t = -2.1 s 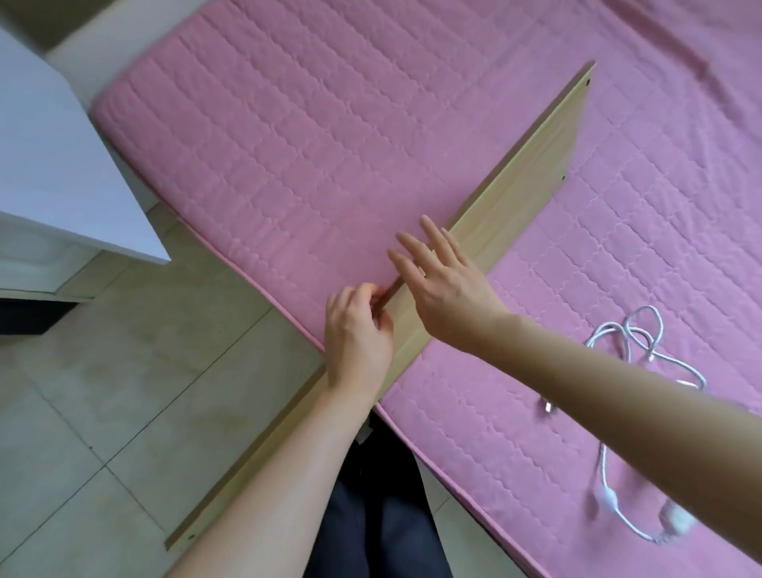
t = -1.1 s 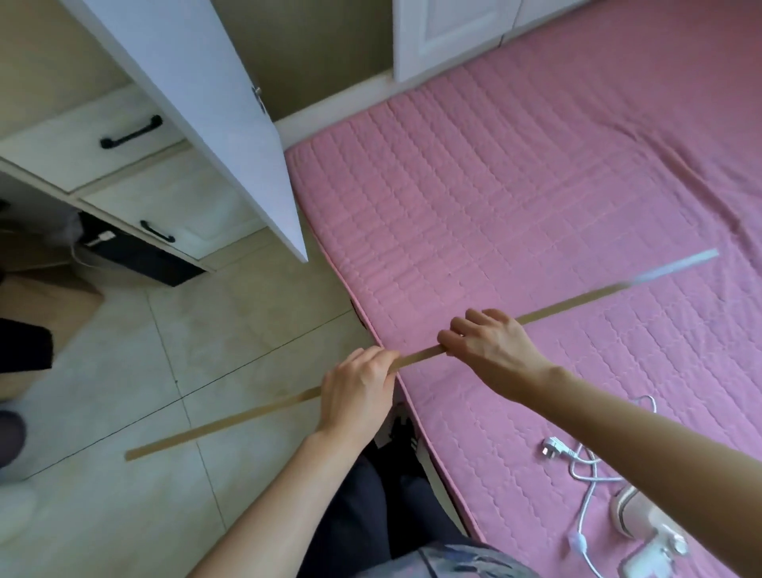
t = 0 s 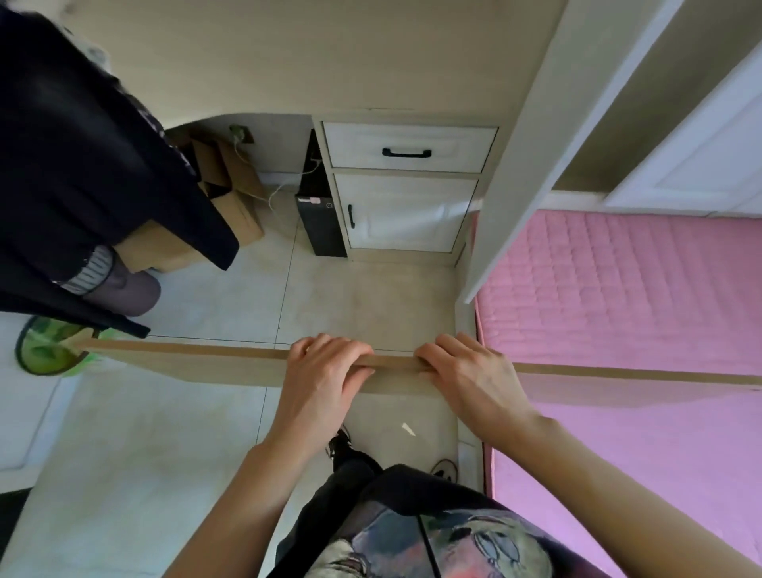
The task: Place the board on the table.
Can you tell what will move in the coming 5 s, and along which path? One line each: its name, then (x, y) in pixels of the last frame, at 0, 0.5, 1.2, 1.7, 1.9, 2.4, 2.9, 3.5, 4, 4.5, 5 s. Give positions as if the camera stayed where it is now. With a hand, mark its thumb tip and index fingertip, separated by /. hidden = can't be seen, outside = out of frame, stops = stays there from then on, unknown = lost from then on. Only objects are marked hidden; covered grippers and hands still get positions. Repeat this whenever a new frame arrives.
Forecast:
long wooden board: (399, 372) (224, 318) (178, 158) (229, 42) (238, 12) outside outside outside (285, 14) (299, 46) (298, 53)
left hand: (372, 373)/(368, 359) (199, 309)/(196, 298) (146, 131)/(153, 129) (204, 14)/(203, 13) outside outside outside outside outside (254, 50)/(243, 39) (254, 51)/(245, 47)
right hand: (426, 365)/(424, 362) (251, 308)/(248, 299) (208, 145)/(206, 140) (252, 24)/(251, 20) outside outside outside outside outside (301, 23)/(303, 11) (303, 29)/(306, 23)

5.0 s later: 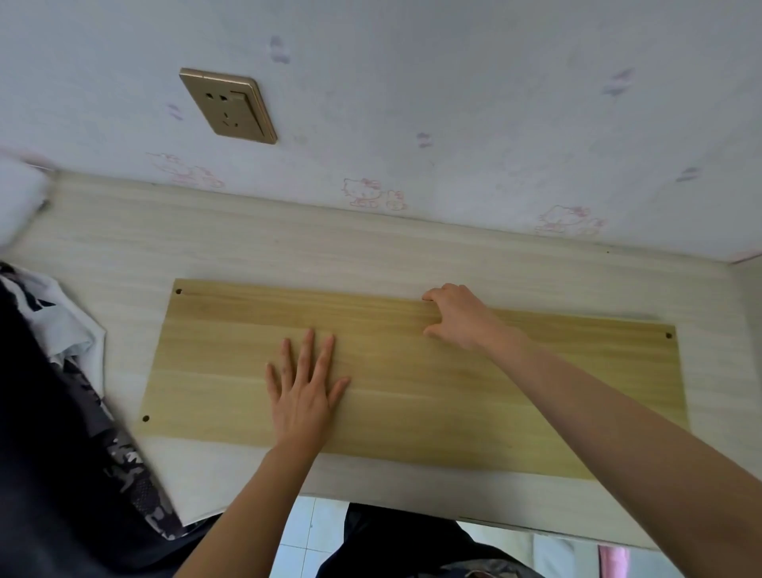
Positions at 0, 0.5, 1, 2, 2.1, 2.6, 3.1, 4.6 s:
long wooden board: (417, 377) (414, 376) (417, 381) (364, 377) (365, 386) (368, 388) (371, 379) (359, 419)
left hand: (344, 374)/(325, 338) (342, 370)/(320, 334) (321, 402)/(304, 364) (273, 384)/(256, 347) (272, 390)/(256, 353) (310, 405)/(294, 364) (308, 393)/(294, 354) outside
right hand: (425, 326)/(425, 296) (446, 357)/(443, 322) (496, 406)/(511, 364) (450, 388)/(464, 350) (451, 399)/(465, 360) (445, 419)/(461, 377) (444, 408)/(461, 366) outside

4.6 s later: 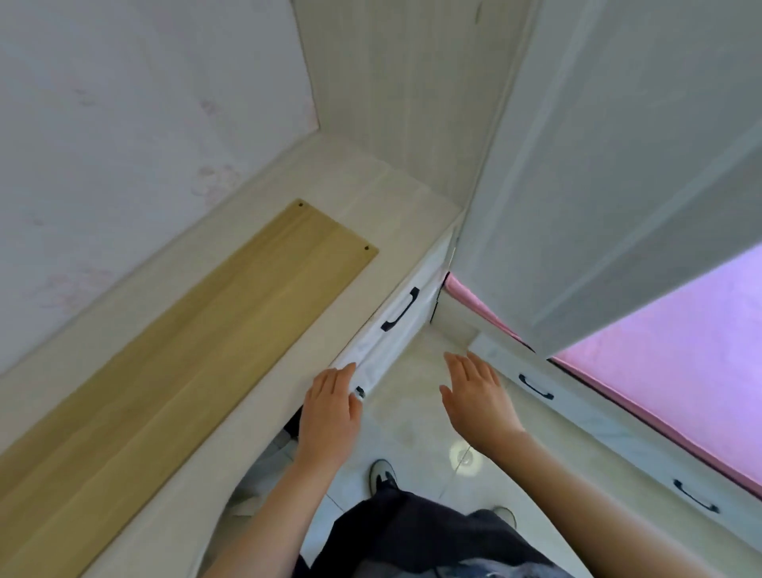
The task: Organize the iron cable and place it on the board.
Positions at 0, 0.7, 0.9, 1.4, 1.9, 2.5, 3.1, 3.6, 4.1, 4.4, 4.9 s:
left hand: (351, 394)/(351, 368) (669, 479)/(678, 455) outside outside outside outside outside outside outside outside outside
right hand: (443, 389)/(452, 358) outside outside outside outside outside outside outside outside outside outside

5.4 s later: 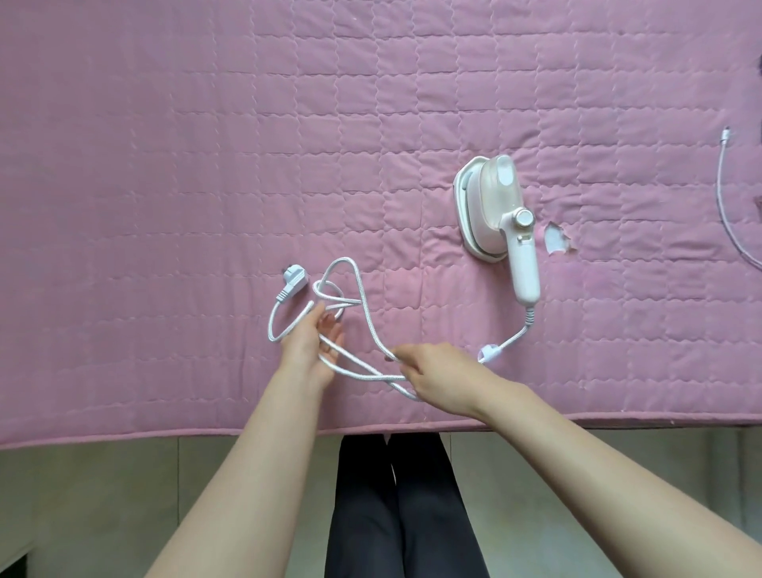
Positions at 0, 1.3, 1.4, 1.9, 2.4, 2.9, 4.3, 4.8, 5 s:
white handheld iron: (506, 217) (506, 217) (506, 217) (506, 217) (506, 217) (506, 217) (509, 213) (515, 226) (532, 229)
white iron cable with plug: (348, 328) (310, 309) (312, 310) (348, 324) (381, 312) (397, 295) (451, 227) (451, 248) (419, 265)
white iron resting base: (466, 212) (466, 212) (466, 212) (466, 212) (466, 212) (466, 212) (471, 208) (469, 239) (446, 240)
left hand: (331, 299)/(330, 306) (283, 341)/(299, 347) (298, 352)/(303, 341) (326, 278)/(356, 308) (384, 311)/(390, 310) (413, 281)/(430, 276) (475, 223)/(458, 226) (461, 244)/(455, 242) (429, 256)/(425, 252)
right hand: (407, 359)/(397, 369) (331, 287)/(323, 285) (330, 292)/(321, 297) (370, 315)/(377, 334) (398, 325)/(402, 325) (435, 336)/(430, 285) (511, 274)/(520, 271) (537, 278)/(539, 278) (558, 295)/(562, 298)

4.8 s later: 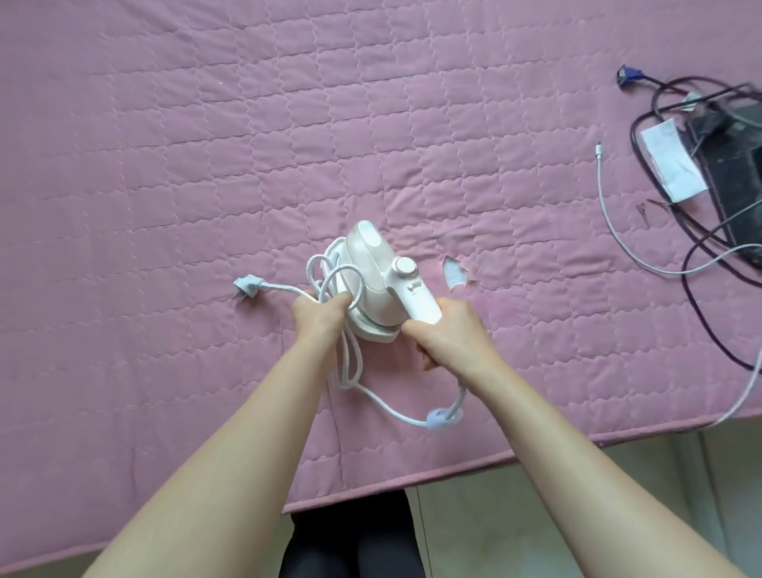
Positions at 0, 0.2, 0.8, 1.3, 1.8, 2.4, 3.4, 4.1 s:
white handheld iron: (388, 277) (387, 285) (348, 320) hidden hidden hidden hidden hidden
white iron cable with plug: (337, 304) (293, 332) outside hidden hidden hidden hidden hidden
white iron resting base: (354, 292) (320, 300) (15, 447) outside hidden hidden hidden hidden
left hand: (346, 297)/(339, 297) (304, 321)/(298, 318) outside unknown
right hand: (413, 329)/(417, 329) (417, 355)/(422, 356) (445, 574)/outside unknown

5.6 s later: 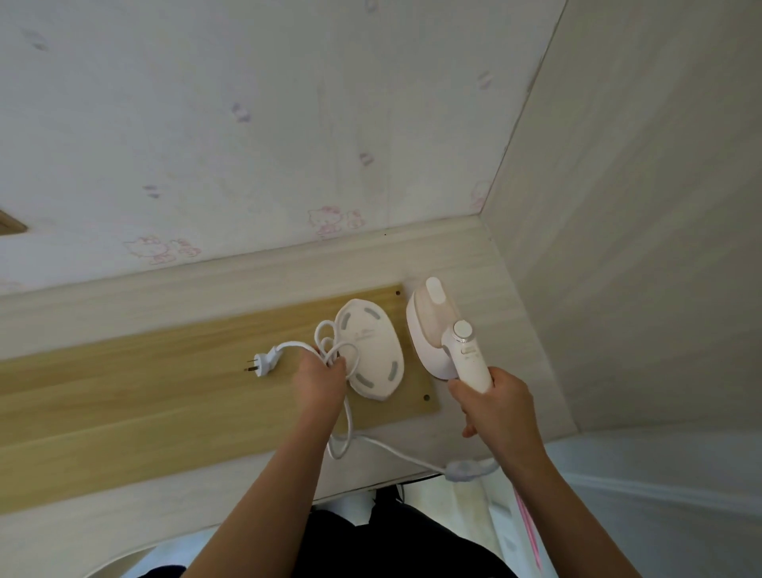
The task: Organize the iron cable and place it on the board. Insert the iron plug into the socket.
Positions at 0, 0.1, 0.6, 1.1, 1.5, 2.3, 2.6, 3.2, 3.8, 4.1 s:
white handheld iron: (446, 331) (443, 333) (415, 339) (386, 343) (352, 351) (335, 355) (315, 355) (239, 378) stops
white iron cable with plug: (335, 360) (334, 361) (337, 354) (311, 362) (236, 367) (187, 374) (160, 381) (130, 392) (58, 418) (28, 422)
white iron resting base: (369, 348) (373, 346) (373, 347) (351, 350) stops
left hand: (340, 357)/(332, 361) (338, 358)/(328, 360) (350, 357)/(330, 355) (322, 360)/(311, 362) (248, 363)/(236, 369) (204, 366)/(189, 375) (176, 372)/(163, 379) (148, 377)/(141, 373) (58, 391)/(74, 382) (12, 411)/(17, 402)
right hand: (451, 386)/(463, 385) (449, 387)/(459, 386) (428, 389)/(440, 397) (399, 394)/(412, 402) (362, 401)/(374, 410) (358, 406)/(369, 410) (342, 407)/(354, 407) (272, 383)/(281, 352) (115, 460)/(143, 493) (217, 396)/(221, 419)

